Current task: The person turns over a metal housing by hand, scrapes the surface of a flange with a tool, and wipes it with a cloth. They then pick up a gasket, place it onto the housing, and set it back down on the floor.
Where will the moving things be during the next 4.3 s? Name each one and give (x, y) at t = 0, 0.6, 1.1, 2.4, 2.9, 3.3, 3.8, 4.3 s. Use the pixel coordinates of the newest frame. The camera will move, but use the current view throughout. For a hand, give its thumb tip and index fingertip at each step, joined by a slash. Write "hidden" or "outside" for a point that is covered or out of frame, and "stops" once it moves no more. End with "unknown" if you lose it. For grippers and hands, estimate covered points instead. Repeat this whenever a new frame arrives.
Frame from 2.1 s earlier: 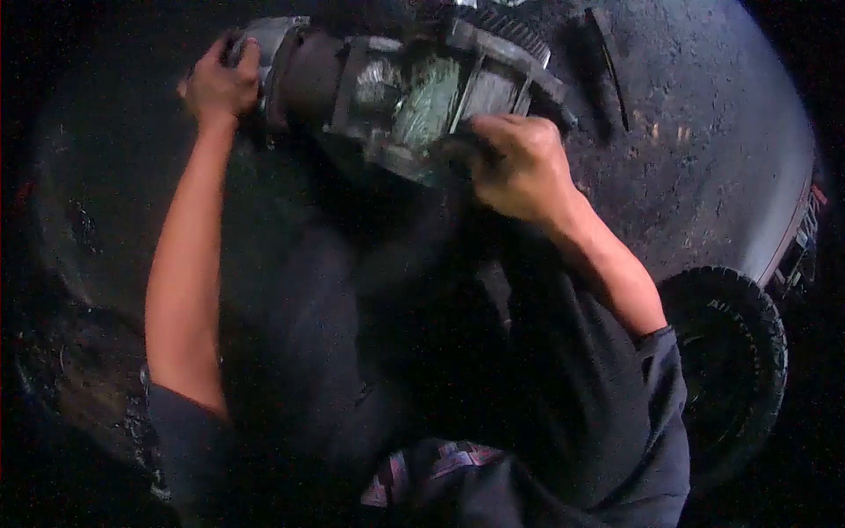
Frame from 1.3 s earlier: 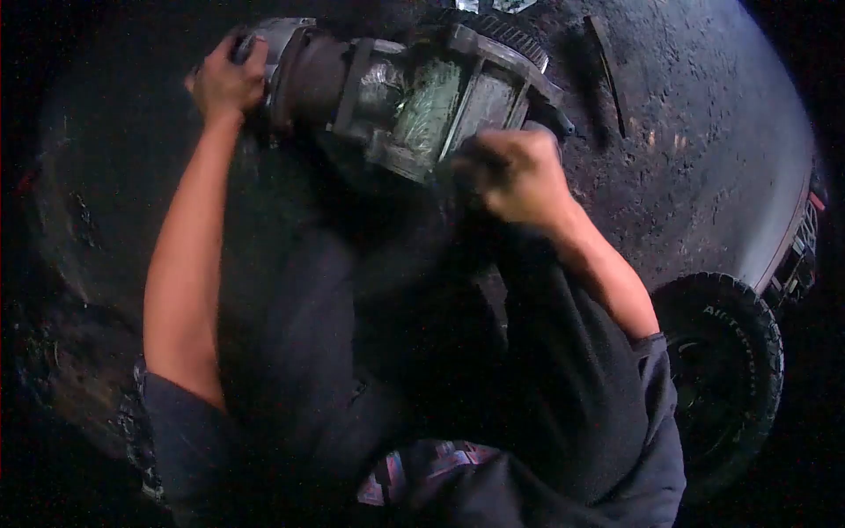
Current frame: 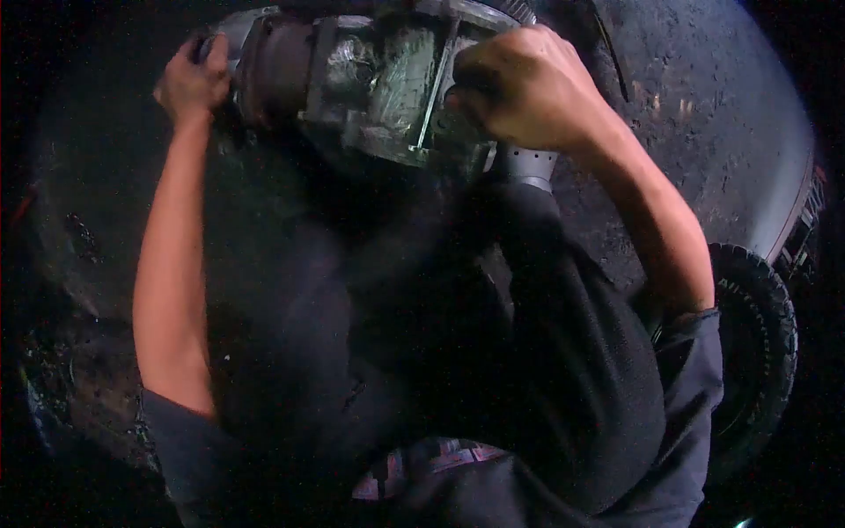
metal housing with gear: (376, 79) (379, 73) (381, 78) (366, 83) stops
flat metal flange plate with round hole: (462, 112) (438, 204) (543, 84) (594, 66) (585, 77) (545, 98) (569, 51) (579, 22)
left hand: (226, 31)/(204, 28) (221, 28)/(196, 26) (220, 31)/(198, 23) (205, 37)/(188, 30) (202, 40)/(193, 32) (207, 37)/(192, 29) (208, 35)/(189, 31) (205, 38)/(185, 32)
right hand: (467, 89)/(471, 72) (468, 193)/(465, 173) (563, 107)/(568, 87) (622, 49)/(612, 51) (604, 72)/(595, 76) (561, 74)/(561, 80) (587, 46)/(588, 37) outside

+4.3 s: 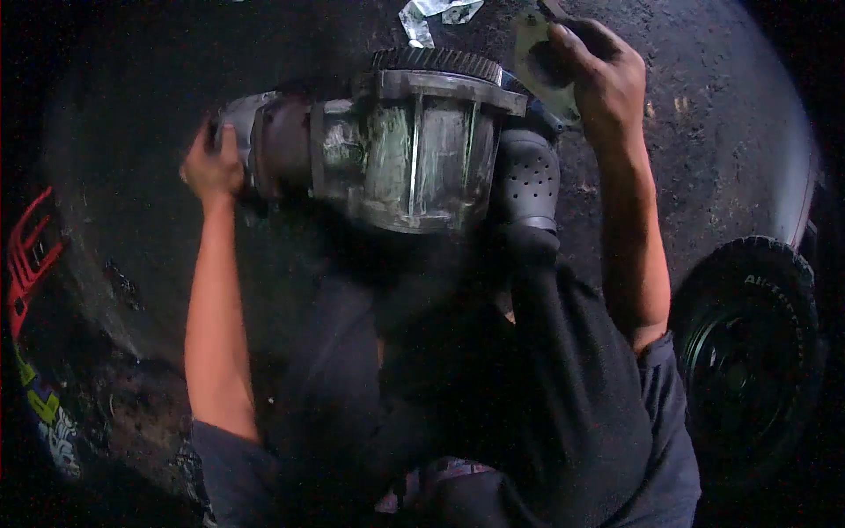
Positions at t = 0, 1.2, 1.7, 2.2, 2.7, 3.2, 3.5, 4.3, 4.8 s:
flat metal flange plate with round hole: (545, 63) (511, 80) (534, 28) (506, 81) (508, 66) (495, 38) (476, 43) (476, 58) (474, 43)
right hand: (563, 31)/(557, 31) (484, 40)/(488, 42) (529, 3)/(533, 5) (497, 63)/(484, 52) (495, 74)/(490, 65) (497, 15)/(495, 14) (501, 39)/(492, 34) (475, 50)/(474, 39) (491, 29)/(467, 19)

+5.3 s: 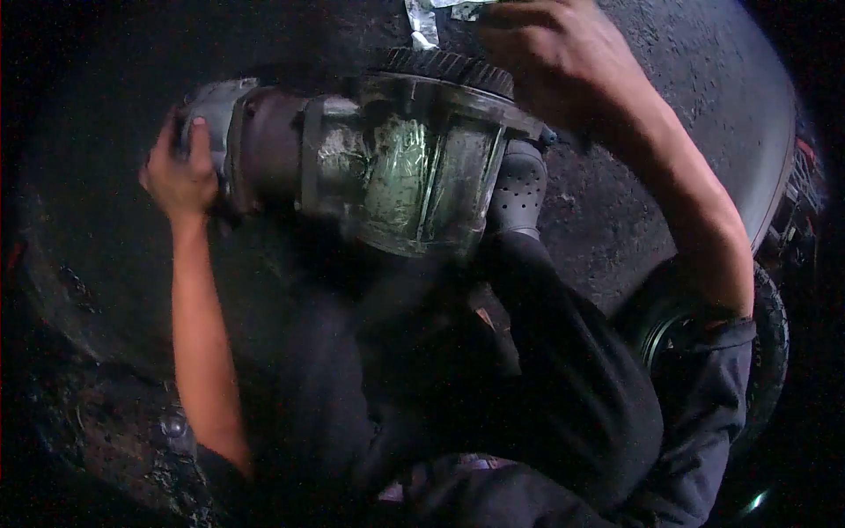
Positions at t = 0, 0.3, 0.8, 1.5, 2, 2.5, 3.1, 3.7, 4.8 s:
flat metal flange plate with round hole: (506, 40) (498, 26) (500, 29) (501, 34) hidden hidden hidden hidden (516, 15)
right hand: (515, 59)/(513, 58) (526, 40)/(512, 28) (529, 41)/(523, 37) (518, 22)/(516, 20) (522, 39)/(516, 33) (497, 17)/(504, 17) (468, 35)/(464, 36) (467, 21)/(467, 23) (535, 17)/outside

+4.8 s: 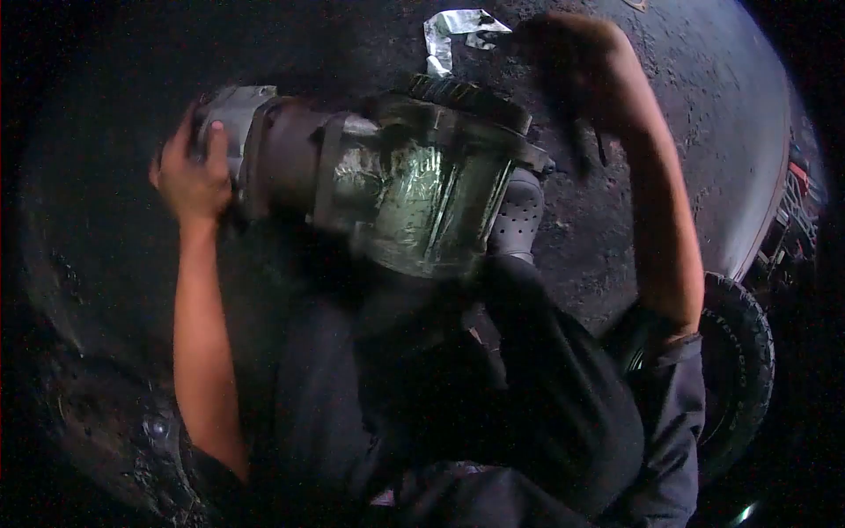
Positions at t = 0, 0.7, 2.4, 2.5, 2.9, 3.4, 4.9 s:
flat metal flange plate with round hole: (531, 59) (560, 71) (587, 42) (603, 49) (538, 56) (548, 67) (562, 79)
crumpled silver foil strip: (450, 22) (450, 22) (491, 36) (491, 35) (491, 32) (490, 39) (492, 44)
left hand: (218, 120)/(196, 99) (202, 133)/(184, 114) (211, 130)/(191, 107) (212, 128)/(191, 106) (208, 131)/(186, 110) stops
right hand: (547, 62)/(531, 41) (556, 56)/(559, 35) (574, 30)/(575, 29) (583, 24)/(585, 22) (529, 31)/(553, 44) (535, 50)/(548, 68) (571, 56)/(564, 62)

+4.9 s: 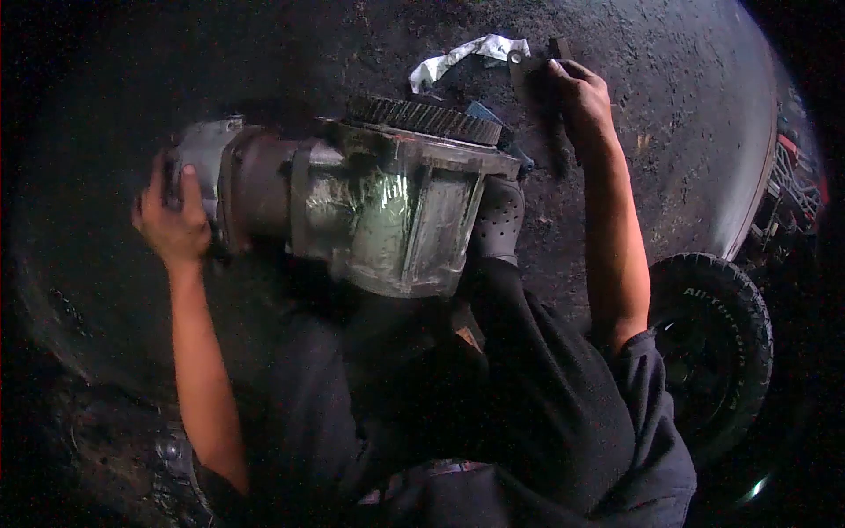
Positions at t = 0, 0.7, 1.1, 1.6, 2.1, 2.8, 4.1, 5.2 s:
metal housing with gear: (350, 198) (347, 195) (346, 196) (343, 195) (346, 195) (346, 196) (339, 194) (318, 186)
flat metal flange plate with round hole: (536, 82) (526, 81) (488, 74) (539, 76) (495, 87) (553, 71) (563, 104) (504, 74)
crumpled silver foil strip: (465, 50) (469, 47) (460, 56) (478, 58) (477, 61) (484, 58) (483, 70) (477, 69)
left hand: (188, 165)/(164, 146) (188, 163)/(168, 143) (187, 166)/(168, 145) (184, 165)/(166, 144) (185, 164)/(166, 144) (185, 163)/(166, 142) (180, 166)/(158, 150) (169, 168)/(140, 153)
right hand: (545, 59)/(538, 64) (538, 60)/(541, 62) (501, 56)/(518, 54) (550, 59)/(565, 61) (503, 65)/(519, 59) (536, 89)/(546, 78) (570, 97)/(577, 88) (493, 68)/(508, 41)

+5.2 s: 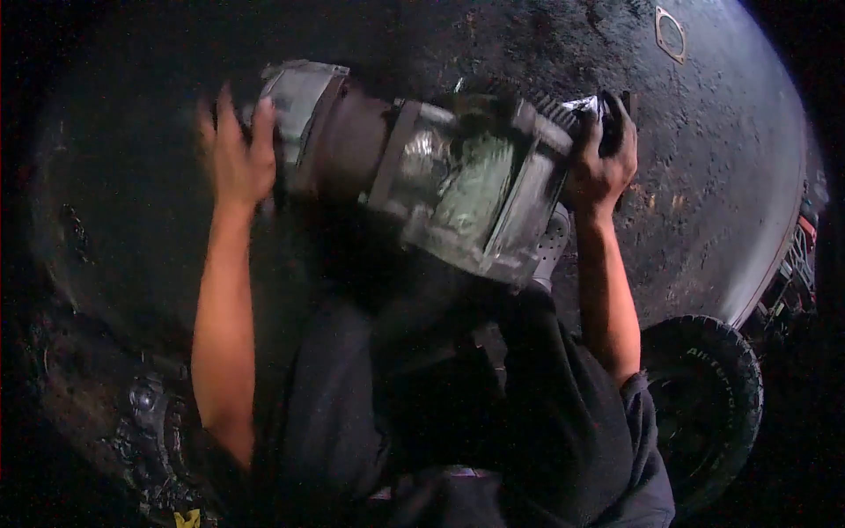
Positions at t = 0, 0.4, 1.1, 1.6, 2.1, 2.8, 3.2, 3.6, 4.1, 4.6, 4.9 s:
metal housing with gear: (422, 165) (433, 122) (441, 114) (438, 107) (440, 108) (445, 105) (452, 101) (463, 45) (436, 34) (424, 39) (408, 18)
flat metal flange plate with round hole: (601, 116) (601, 77) (592, 72) (590, 68) (593, 70) (596, 67) (597, 57) (658, 134) (632, 170) (586, 160) (578, 145)
left hand: (259, 102)/(229, 77) (281, 50)/(254, 47) (290, 39)/(251, 42) (284, 38)/(248, 35) (289, 37)/(255, 41) (269, 34)/(258, 29) (321, 44)/(286, 13) outside outside outside outside
right hand: (594, 109)/(609, 90) (597, 67)/(606, 57) (593, 64)/(592, 61) (589, 60)/(589, 56) (589, 61)/(587, 55) (594, 57)/(591, 54) (596, 43)/(595, 42) (668, 128)/(665, 121) (643, 169)/(642, 163) (604, 148)/(600, 144) (601, 134)/(595, 133)

